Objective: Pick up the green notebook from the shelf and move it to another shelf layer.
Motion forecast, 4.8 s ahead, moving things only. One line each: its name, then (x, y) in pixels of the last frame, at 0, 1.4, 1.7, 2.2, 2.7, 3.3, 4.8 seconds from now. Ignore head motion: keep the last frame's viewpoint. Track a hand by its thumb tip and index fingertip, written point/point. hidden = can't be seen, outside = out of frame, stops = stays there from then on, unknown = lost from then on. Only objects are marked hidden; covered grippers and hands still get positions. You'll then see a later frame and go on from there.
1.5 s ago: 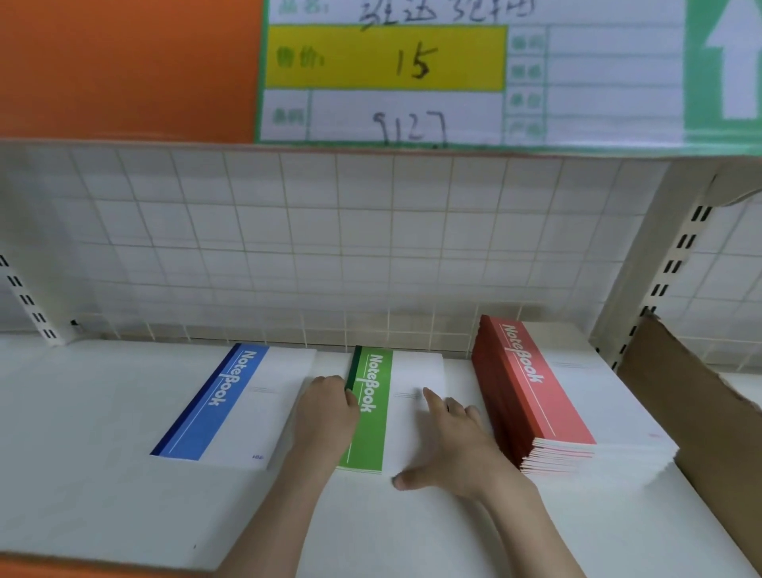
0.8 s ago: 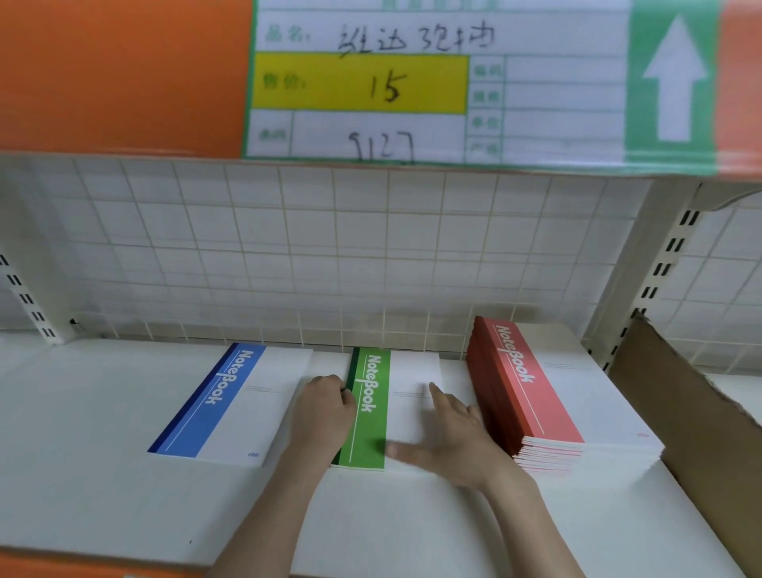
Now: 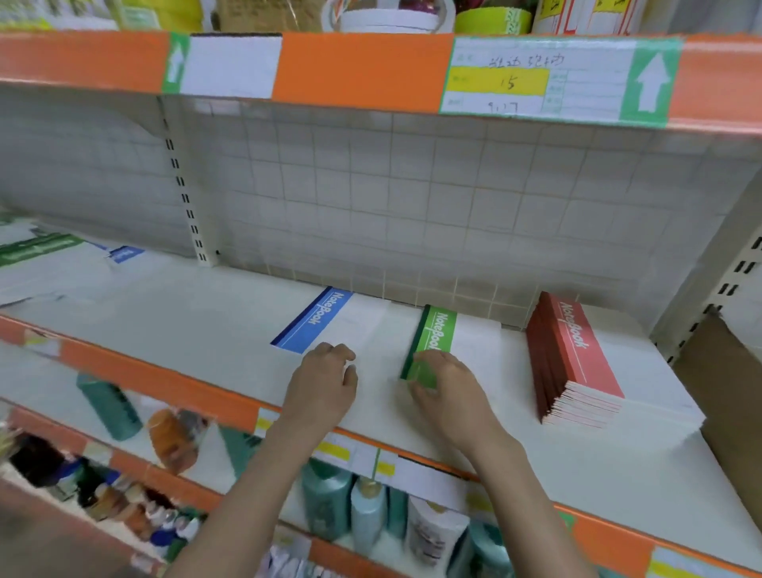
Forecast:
left hand: (350, 360)/(352, 348) outside outside outside outside/(8, 233) (21, 240)/(43, 239) (18, 252)/(39, 244)
right hand: (411, 376)/(412, 347) outside outside outside (11, 245)/(26, 234) (7, 239)/(50, 243) (37, 244)/(56, 238)

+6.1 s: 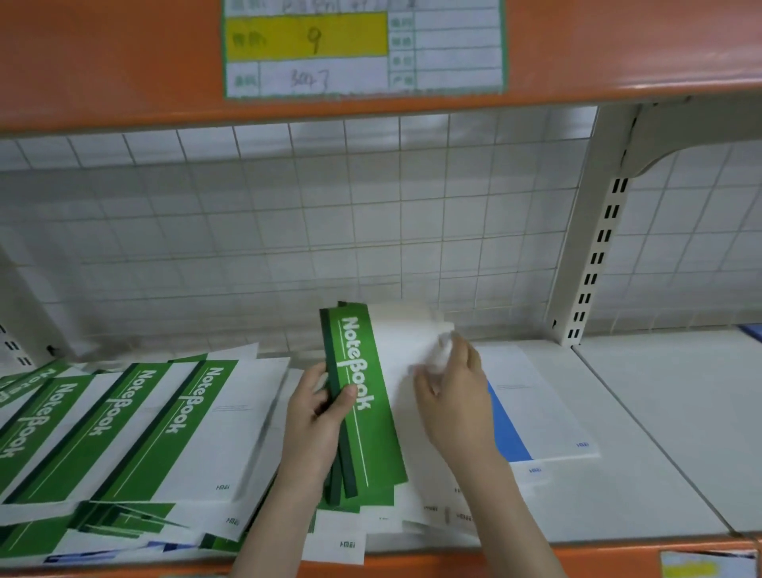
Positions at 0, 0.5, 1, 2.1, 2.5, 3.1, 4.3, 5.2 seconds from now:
bunch of green and white notebooks: (391, 399) (355, 367) (360, 361) outside outside hidden outside outside
left hand: (356, 386)/(348, 360) (329, 350)/(326, 341) (347, 368)/(330, 351) outside outside unknown
right hand: (418, 360)/(441, 333) (415, 345)/(404, 331) (414, 355)/(400, 341) outside unknown

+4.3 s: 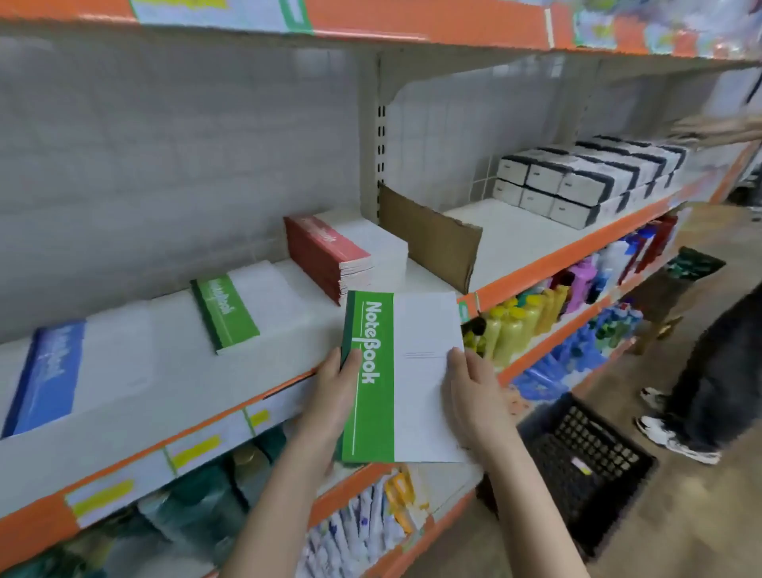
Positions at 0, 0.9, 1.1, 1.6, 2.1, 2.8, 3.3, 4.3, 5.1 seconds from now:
bunch of green and white notebooks: (404, 377) (310, 360) (285, 331) (252, 297) (247, 298) (249, 298) (249, 297) (247, 292) hidden
left hand: (357, 349)/(371, 355) (248, 360)/(267, 365) (227, 322)/(241, 345) (198, 295)/(207, 312) (195, 297)/(198, 312) (194, 300)/(203, 316) (186, 307)/(196, 317) (147, 323)/(150, 308) unknown
right hand: (455, 343)/(440, 363) (343, 320)/(363, 341) (318, 299)/(337, 318) (283, 270)/(291, 289) (276, 280)/(282, 284) (276, 287)/(283, 285) (282, 285)/(284, 291) (236, 292)/(223, 281) outside

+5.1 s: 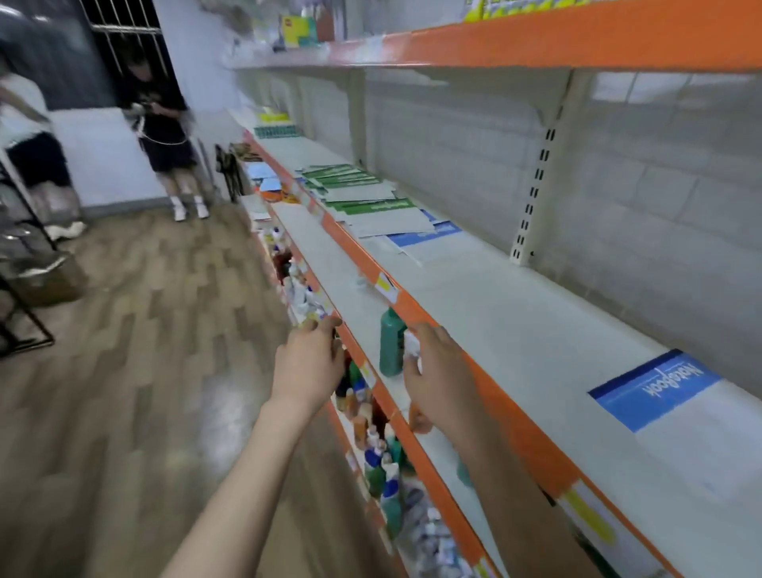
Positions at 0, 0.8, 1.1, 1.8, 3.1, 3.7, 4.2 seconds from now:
left hand: (332, 339)/(338, 315) (219, 304)/(222, 291) (221, 256)/(222, 248) (289, 200)/(291, 192) (377, 194)/(384, 201) (382, 198)/(393, 203) (376, 196)/(390, 195)
right hand: (409, 347)/(408, 315) (261, 296)/(261, 282) (256, 247)/(256, 238) (308, 197)/(313, 182) (375, 205)/(388, 202) (392, 196)/(394, 204) (388, 197)/(401, 201)

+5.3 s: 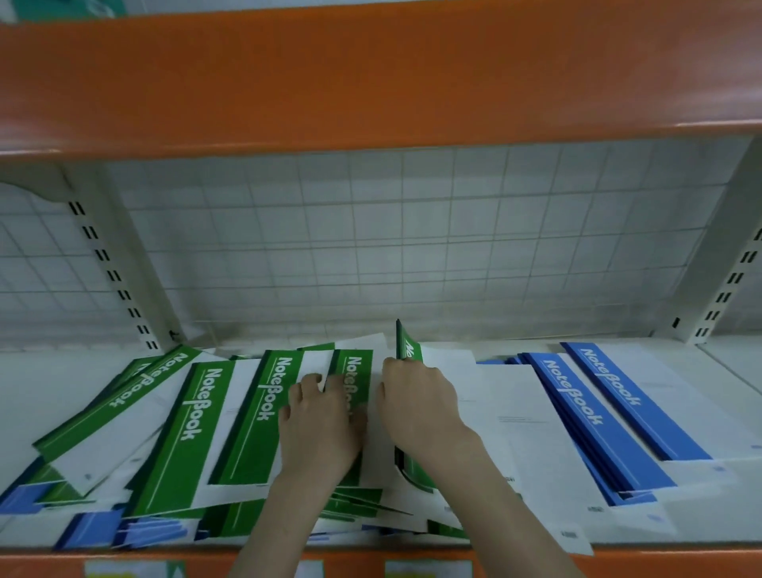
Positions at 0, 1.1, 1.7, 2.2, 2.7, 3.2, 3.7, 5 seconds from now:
bunch of green and white notebooks: (438, 417) (359, 366) (357, 363) (418, 392) (702, 473) outside outside outside
left hand: (359, 397)/(340, 369) (331, 365)/(315, 335) (361, 375)/(347, 359) (393, 356)/(396, 367) (624, 399)/(644, 423) outside outside outside
right hand: (392, 380)/(391, 377) (403, 341)/(416, 328) (415, 358)/(402, 351) (480, 376)/(474, 397) outside outside unknown

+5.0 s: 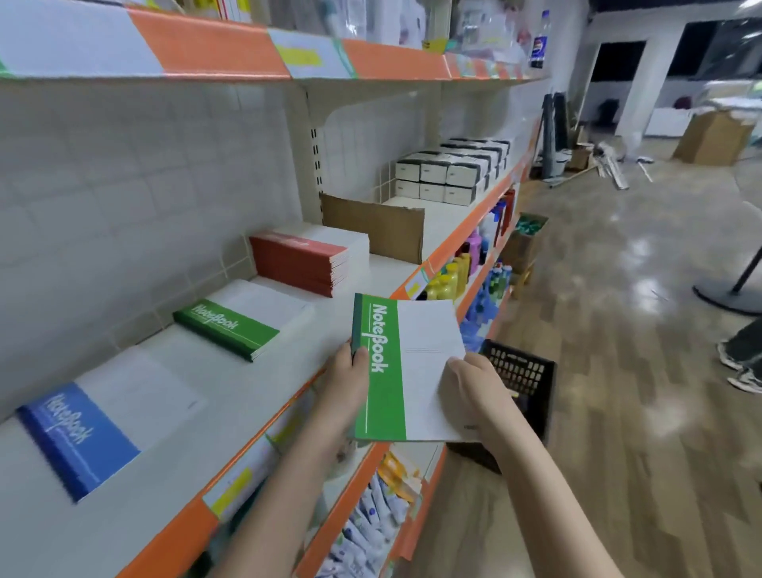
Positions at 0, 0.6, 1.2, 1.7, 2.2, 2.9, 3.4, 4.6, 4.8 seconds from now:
bunch of green and white notebooks: (411, 369) (315, 327) (272, 319) (254, 317) (242, 322) (248, 314) stops
left hand: (361, 346)/(373, 354) (272, 320)/(287, 324) (235, 324)/(253, 340) (217, 318)/(233, 328) (203, 324)/(210, 339) (281, 348)/(232, 336) (275, 345)/(231, 333) outside outside
right hand: (451, 362)/(445, 368) (344, 300)/(347, 306) (290, 290)/(294, 294) (272, 291)/(276, 291) (262, 292)/(267, 291) (290, 337)/(255, 269) (287, 335)/(254, 269) (79, 466)/(28, 463) outside

